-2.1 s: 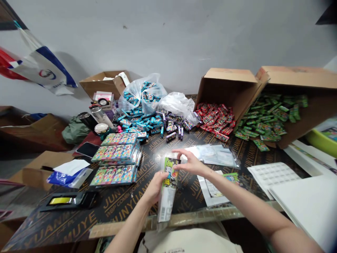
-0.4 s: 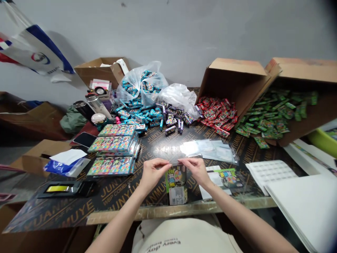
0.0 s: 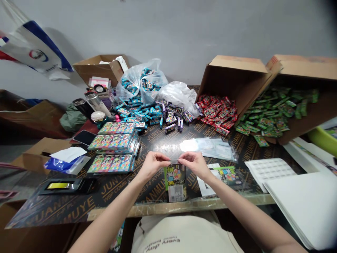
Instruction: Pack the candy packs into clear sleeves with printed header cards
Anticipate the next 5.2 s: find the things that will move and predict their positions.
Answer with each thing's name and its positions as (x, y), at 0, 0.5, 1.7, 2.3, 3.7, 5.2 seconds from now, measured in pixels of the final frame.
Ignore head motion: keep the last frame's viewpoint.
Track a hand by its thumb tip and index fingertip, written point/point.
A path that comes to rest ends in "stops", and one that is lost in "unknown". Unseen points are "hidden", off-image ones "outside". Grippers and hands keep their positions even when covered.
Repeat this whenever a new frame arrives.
clear sleeve with printed header card: (175, 181) (178, 183) (155, 171) (166, 182) (164, 181) (162, 183)
blue candy pack: hidden hidden (164, 129) (166, 147) (193, 173) hidden
purple candy pack: (170, 128) (170, 128) (170, 128) (170, 128) (170, 128) (176, 159)
left hand: (172, 164)/(171, 162) (173, 166)/(177, 166) (136, 172)/(132, 170) (164, 148)/(160, 145) (173, 194)/(179, 170) (175, 161)/(174, 159)
right hand: (180, 161)/(179, 161) (187, 162)/(183, 162) (165, 132)/(164, 127) (178, 149)/(182, 134) (194, 186)/(194, 165) (179, 150)/(174, 163)

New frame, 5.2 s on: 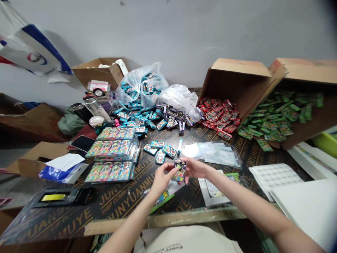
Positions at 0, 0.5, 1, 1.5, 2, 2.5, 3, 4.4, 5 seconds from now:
clear sleeve with printed header card: (164, 193) (164, 193) (167, 182) (175, 177) (170, 182) (162, 188) (167, 185) (180, 178) (179, 176)
purple candy pack: (180, 171) (191, 175) (190, 181) (190, 174) hidden hidden hidden hidden hidden
red candy pack: (223, 134) (223, 134) (223, 134) (223, 134) (225, 134) (188, 177) (190, 174) (194, 178) hidden
left hand: (178, 171)/(176, 168) (185, 183)/(181, 173) (172, 192)/(172, 166) (177, 188)/(174, 161) (174, 190)/(177, 168) (190, 175)/(188, 179) (175, 196)/(177, 170) (180, 189)/(179, 163) (182, 183)/(177, 160)
right hand: (181, 158)/(177, 172) (194, 188)/(189, 166) (195, 193)/(190, 168) (192, 187)/(197, 159) (228, 134)/(229, 129) (193, 177)/(188, 158) (193, 188)/(191, 166) (206, 194)/(197, 166) (218, 159)/(218, 148)

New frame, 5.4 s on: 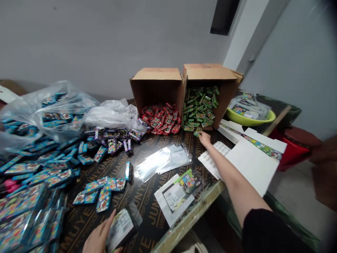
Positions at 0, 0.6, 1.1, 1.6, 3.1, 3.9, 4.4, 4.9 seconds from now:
clear sleeve with printed header card: (117, 231) (111, 235) outside outside (106, 236) (119, 250) outside outside
green candy pack: (198, 132) (193, 136) (138, 217) (123, 226) (117, 201) hidden hidden hidden
left hand: (117, 240)/(115, 211) (109, 244)/(108, 226) (142, 216)/(144, 213) (122, 227)/(126, 224) (119, 224)/(98, 207) (106, 222)/(107, 212) (108, 223)/(109, 219) (117, 217)/(118, 215)
right hand: (200, 134)/(199, 132) (190, 139)/(192, 129) (144, 240)/(128, 205) (132, 245)/(124, 205) (122, 215)/(131, 179) (131, 198)/(128, 194) (130, 202)/(127, 200) (128, 206)/(130, 205)

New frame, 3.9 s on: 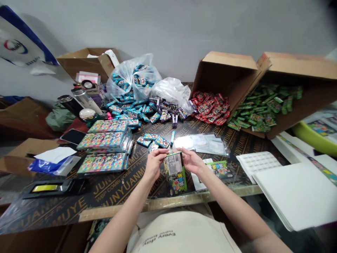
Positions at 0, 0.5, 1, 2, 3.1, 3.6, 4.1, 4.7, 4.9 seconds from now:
clear sleeve with printed header card: (175, 172) (178, 173) (181, 174) (181, 174) (178, 177) (175, 173) (159, 174) (167, 174) (166, 175)
left hand: (167, 155)/(167, 151) (170, 156)/(169, 154) (175, 155)/(174, 155) (174, 159)/(179, 157) (178, 159)/(174, 162) (169, 159)/(169, 154) (167, 188)/(171, 171) (168, 159)/(167, 152) (167, 157)/(166, 154)
right hand: (181, 151)/(179, 148) (182, 152)/(180, 150) (182, 153)/(182, 154) (198, 162)/(196, 164) (177, 157)/(176, 147) (187, 146)/(186, 143) (191, 162)/(192, 162) (192, 164)/(192, 163) (193, 164)/(191, 162)

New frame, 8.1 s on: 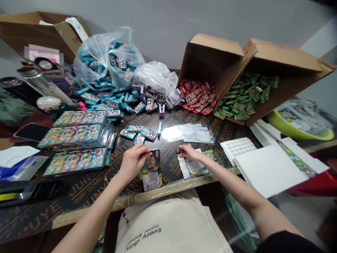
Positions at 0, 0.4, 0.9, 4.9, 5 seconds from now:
left hand: (150, 153)/(152, 154) (151, 153)/(152, 154) (150, 154)/(152, 154) (147, 170)/(147, 163) (160, 160)/(161, 153)
right hand: (180, 156)/(179, 154) (180, 156)/(179, 154) (181, 155)/(181, 158) (247, 145)/(246, 138) (254, 133)/(250, 129)

